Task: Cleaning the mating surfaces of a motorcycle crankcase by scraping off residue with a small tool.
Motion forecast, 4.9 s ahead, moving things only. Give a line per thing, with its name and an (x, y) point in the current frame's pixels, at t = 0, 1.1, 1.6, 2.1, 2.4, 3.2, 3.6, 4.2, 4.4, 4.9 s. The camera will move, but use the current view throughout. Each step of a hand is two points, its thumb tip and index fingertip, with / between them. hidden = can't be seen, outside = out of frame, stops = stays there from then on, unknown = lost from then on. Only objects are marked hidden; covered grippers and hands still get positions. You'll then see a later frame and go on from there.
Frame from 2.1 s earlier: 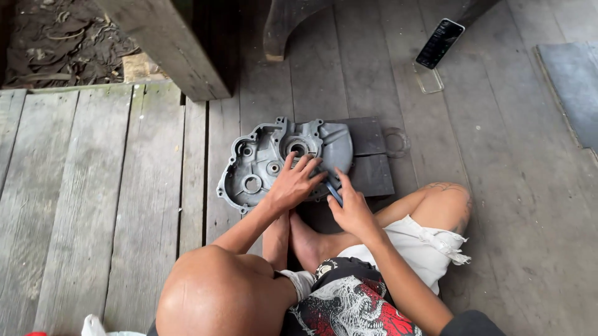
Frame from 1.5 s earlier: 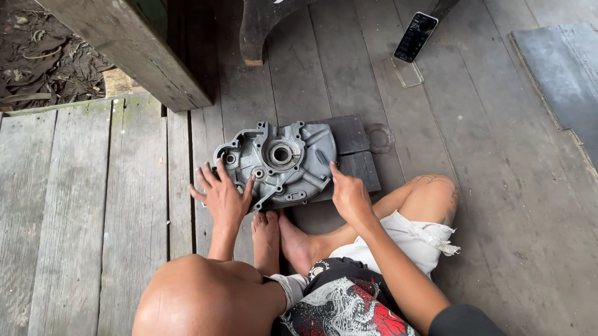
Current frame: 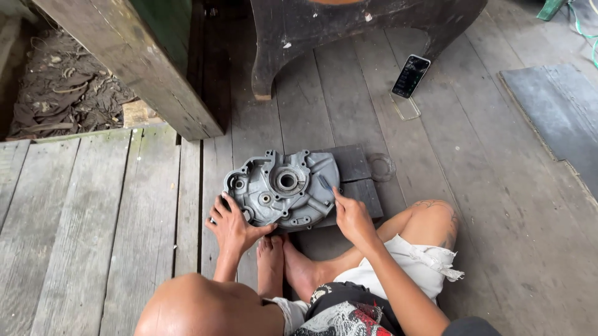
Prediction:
small blue scraping tool: (331, 189) (338, 199) (335, 191) (335, 191) (336, 198) (324, 183) (326, 181) (326, 183) (338, 205) (337, 203)
right hand: (340, 205)/(333, 189) (350, 219)/(343, 204) (344, 210)/(338, 195) (346, 211)/(340, 196) (347, 219)/(340, 202) (334, 201)/(329, 186) (338, 204)/(332, 188) (336, 204)/(331, 188) (348, 225)/(342, 209) (349, 224)/(342, 207)

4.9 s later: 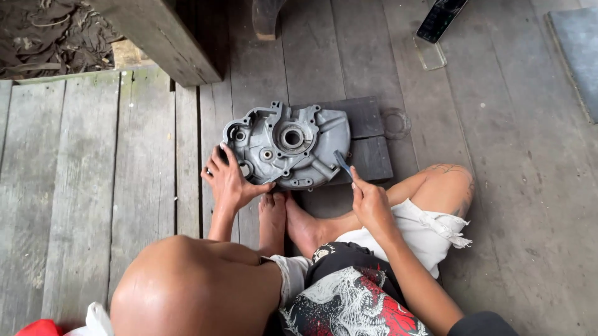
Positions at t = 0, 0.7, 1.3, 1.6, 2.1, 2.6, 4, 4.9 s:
small blue scraping tool: (345, 165) (348, 125) (342, 129) (322, 121) (321, 113) (312, 133) (301, 115) (288, 139)
right hand: (357, 189)/(350, 171) (358, 145)/(352, 128) (356, 142)/(353, 134) (332, 135)/(329, 126) (334, 125)/(330, 117) (322, 143)/(320, 134) (305, 122)/(307, 116) (299, 146)/(296, 142)

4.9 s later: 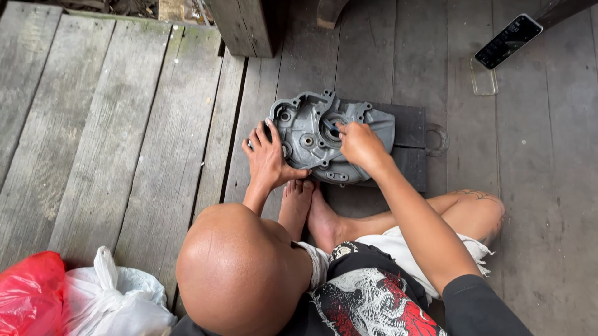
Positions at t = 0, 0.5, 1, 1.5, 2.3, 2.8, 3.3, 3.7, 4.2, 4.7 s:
small blue scraping tool: (333, 127) (332, 131) (355, 124) (334, 127) (336, 123) (353, 142) (330, 123) (333, 131) stops
right hand: (343, 136)/(339, 132) (345, 141)/(338, 137) (366, 137)/(363, 133) (347, 143)/(342, 138) (348, 139)/(342, 131) (364, 145)/(358, 138) (343, 140)/(335, 131) (346, 142)/(340, 136) (343, 146)/(337, 142) (344, 146)/(336, 136)

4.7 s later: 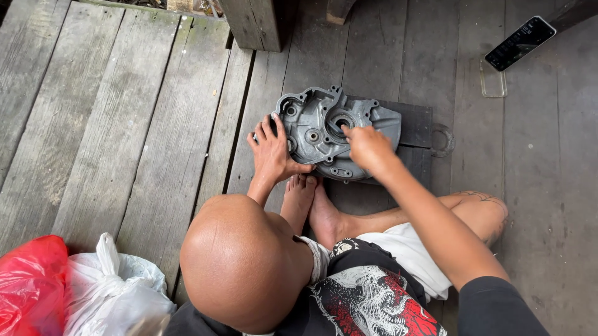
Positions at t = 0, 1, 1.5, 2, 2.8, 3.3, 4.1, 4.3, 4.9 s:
small blue scraping tool: (338, 129) (343, 134) (340, 122) (342, 124) (341, 134) (343, 119) (352, 124) (335, 129) (339, 122)
right hand: (351, 145)/(344, 134) (355, 140)/(349, 138) (355, 134)/(348, 129) (357, 132)/(350, 130) (357, 144)/(351, 141) (359, 127)/(352, 124) (362, 136)/(358, 131) (347, 139)/(345, 136) (355, 133)/(349, 130)

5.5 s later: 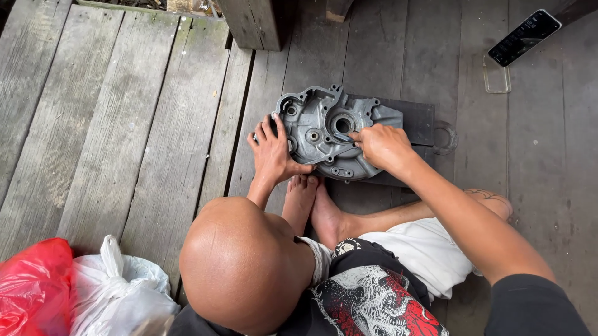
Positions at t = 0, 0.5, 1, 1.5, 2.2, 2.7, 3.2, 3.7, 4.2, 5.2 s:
small blue scraping tool: (345, 137) (339, 134) (342, 122) (336, 135) (393, 124) (374, 154) (383, 150) (380, 147) (383, 149) (389, 165)
right hand: (361, 142)/(356, 141) (351, 140)/(343, 141) (350, 129)/(347, 124) (349, 142)/(343, 137) (407, 144)/(404, 135) (388, 173)/(380, 161) (394, 171)/(387, 155) (389, 171)/(384, 151) (392, 175)/(387, 156) (394, 189)/(392, 169)

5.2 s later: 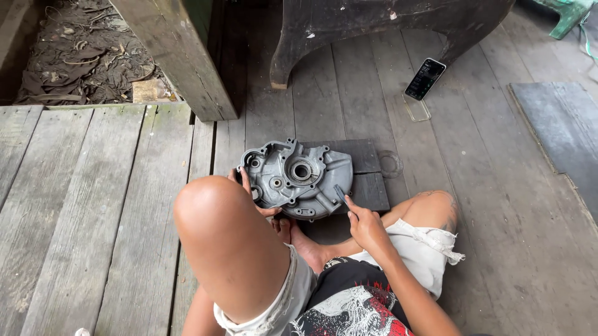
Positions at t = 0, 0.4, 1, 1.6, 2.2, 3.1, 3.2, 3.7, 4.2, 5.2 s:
left hand: (275, 215)/(236, 170) (276, 216)/(238, 171) (277, 215)/(241, 172) (280, 213)/(242, 170) (281, 211)/(240, 168) (279, 211)/(239, 169) (278, 211)/(240, 168) (279, 212)/(248, 175) stops

